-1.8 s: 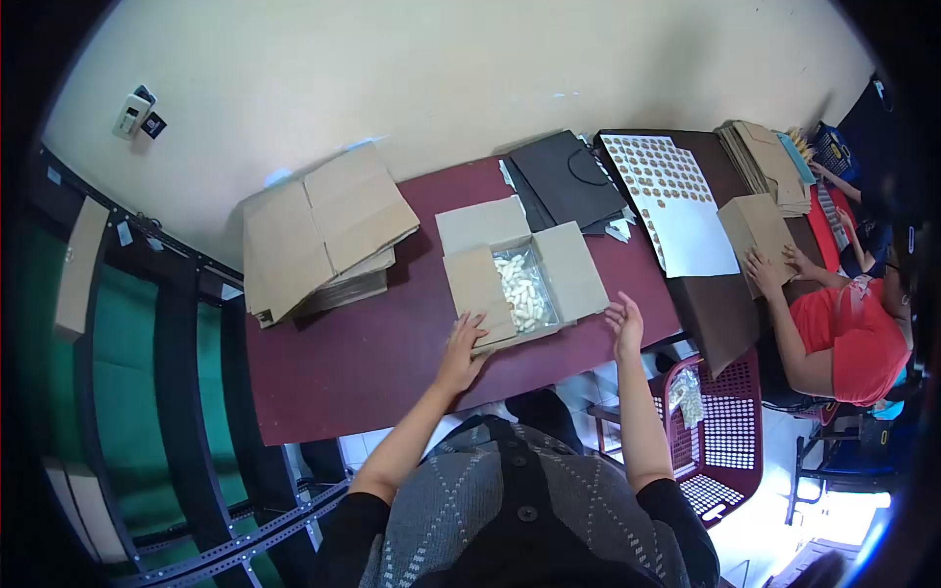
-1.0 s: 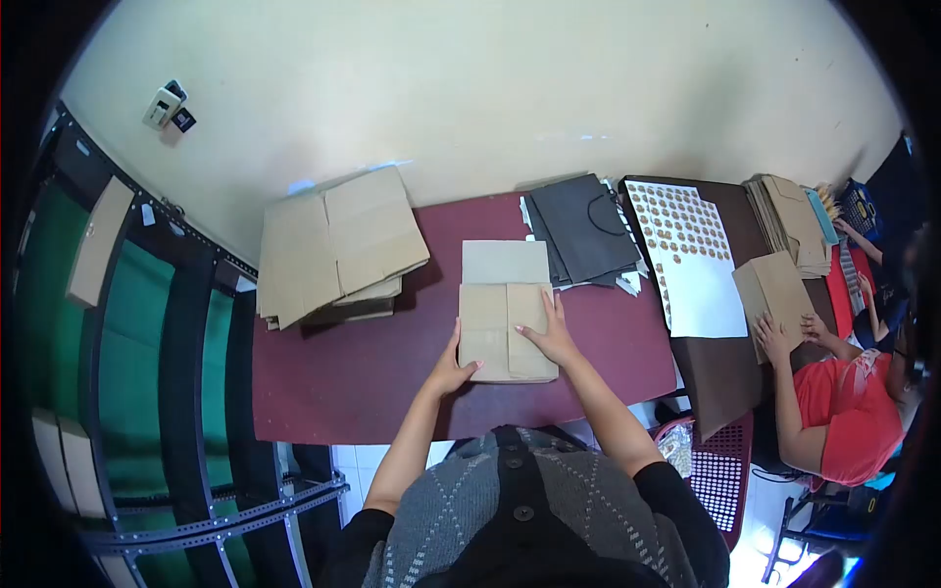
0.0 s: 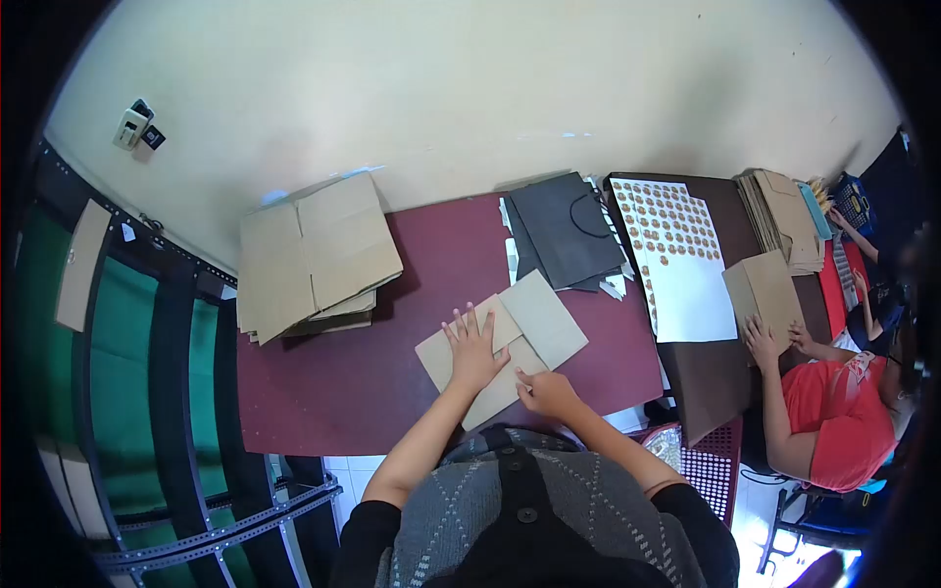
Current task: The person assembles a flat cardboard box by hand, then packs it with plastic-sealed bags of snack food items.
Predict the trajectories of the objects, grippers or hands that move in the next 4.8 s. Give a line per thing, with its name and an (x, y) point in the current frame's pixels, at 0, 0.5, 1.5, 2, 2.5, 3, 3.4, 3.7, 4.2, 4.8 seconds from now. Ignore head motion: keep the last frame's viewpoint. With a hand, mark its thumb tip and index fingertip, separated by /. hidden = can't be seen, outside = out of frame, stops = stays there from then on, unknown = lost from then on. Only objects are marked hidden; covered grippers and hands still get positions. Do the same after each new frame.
small brown cardboard box: (491, 354) (490, 354) (466, 363) stops
left hand: (505, 349)/(489, 311) (505, 348)/(508, 314) (488, 353)/(494, 330) (484, 336)/(489, 314) (494, 324)/(496, 309) (492, 305)/(492, 299) (490, 301)/(490, 298) (490, 299)/(490, 294) (494, 295)/(491, 294) (485, 298)/(491, 295)
right hand: (517, 387)/(516, 370) (525, 382)/(518, 369) (498, 347)/(504, 300) (518, 347)/(506, 298) (521, 352)/(517, 305) (524, 357)/(516, 308) (529, 362)/(514, 308) (528, 360)/(512, 308) (526, 360)/(515, 309) (508, 353)/(506, 311)

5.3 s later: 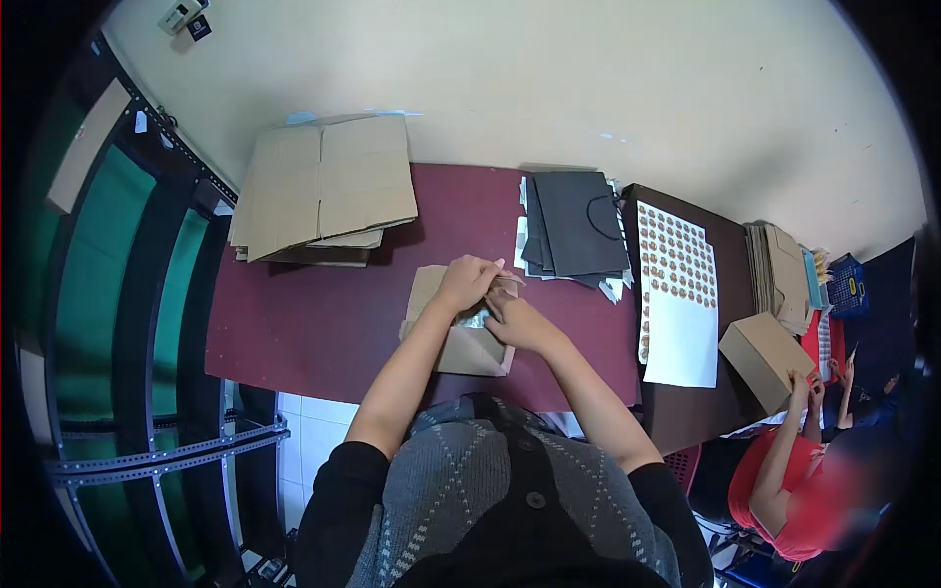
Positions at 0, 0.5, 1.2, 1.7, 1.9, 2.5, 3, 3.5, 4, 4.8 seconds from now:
small brown cardboard box: (463, 322) (465, 321) (464, 322) (463, 320) (462, 320) (471, 323) (473, 322) (465, 327) (468, 330) (490, 341)
left hand: (502, 262)/(505, 272) (482, 287)/(482, 251) (445, 325)/(426, 291) (465, 314)/(439, 275) (459, 306)/(433, 270) (490, 365)/(491, 347) (504, 363)/(513, 336) (458, 382)/(465, 378) (438, 309)/(418, 296) (470, 323)/(447, 302)
right hand: (488, 325)/(489, 293) (470, 339)/(485, 284) (459, 336)/(462, 305) (457, 375)/(472, 319) (466, 370)/(471, 317) (502, 357)/(508, 322) (492, 362)/(491, 330) (498, 346)/(492, 329) (481, 323)/(476, 308) (530, 319)/(547, 295)

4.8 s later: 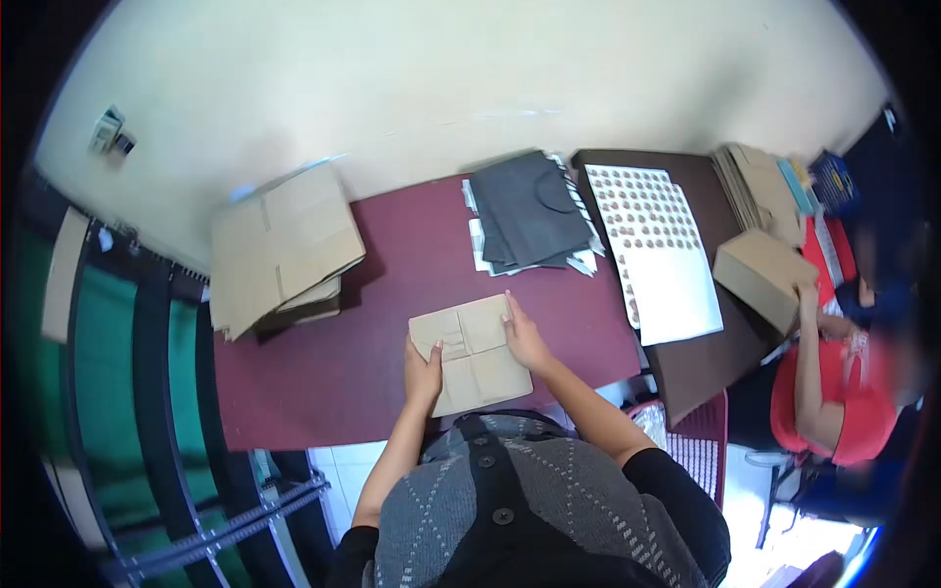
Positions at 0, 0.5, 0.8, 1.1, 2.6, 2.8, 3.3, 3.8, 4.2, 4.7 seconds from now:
small brown cardboard box: (469, 353) (488, 355) stops
round gold sticker: hidden hidden hidden (636, 244) (650, 263) (610, 279) (509, 311) (505, 316) (502, 327) (488, 346)
left hand: (440, 343)/(414, 328) (566, 327)/(574, 303) (601, 308)/(621, 303) (621, 256)/(626, 228) (635, 269)/(639, 266) (594, 289)/(597, 286) (433, 311)/(434, 313) (484, 372)/(481, 324) (496, 363)/(483, 318) (495, 369)/(484, 319)
right hand: (500, 321)/(511, 291) (649, 322)/(646, 313) (653, 312)/(651, 301) (631, 264)/(631, 249) (648, 274)/(655, 266) (597, 304)/(607, 291) (528, 316)/(527, 309) (508, 327)/(511, 310) (513, 326)/(515, 320) (499, 350)/(499, 350)

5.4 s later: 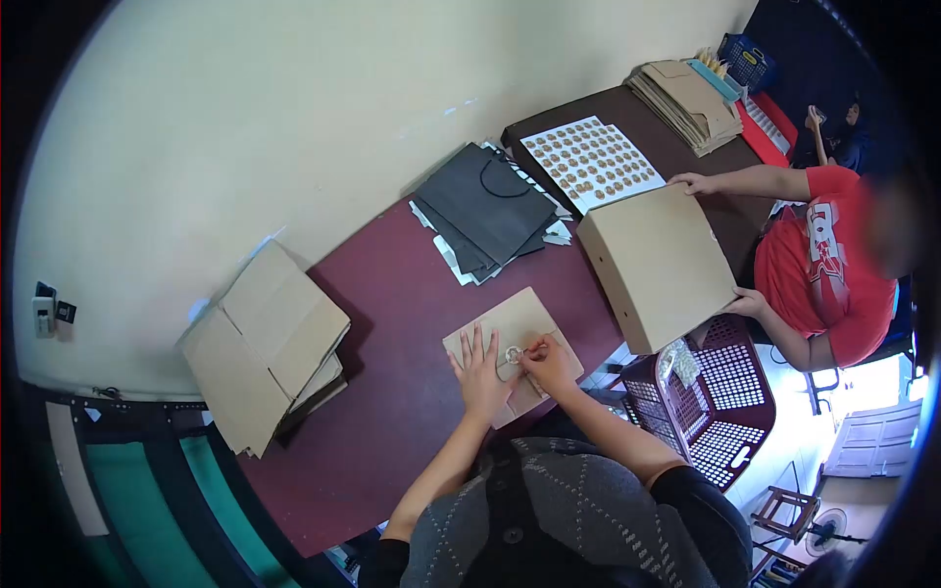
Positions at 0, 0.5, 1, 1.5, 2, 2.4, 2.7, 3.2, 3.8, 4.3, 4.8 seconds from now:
left hand: (521, 371)/(495, 330) (510, 356)/(497, 330) stops
right hand: (520, 359)/(530, 352) (517, 358)/(531, 346) (517, 355)/(531, 346) (516, 358)/(529, 353) (522, 355)/(543, 330) (520, 347)/(550, 301) (512, 354)/(551, 303) (516, 354)/(551, 305) (513, 356)/(550, 305) (521, 364)/(557, 307) (565, 351)/(554, 346)

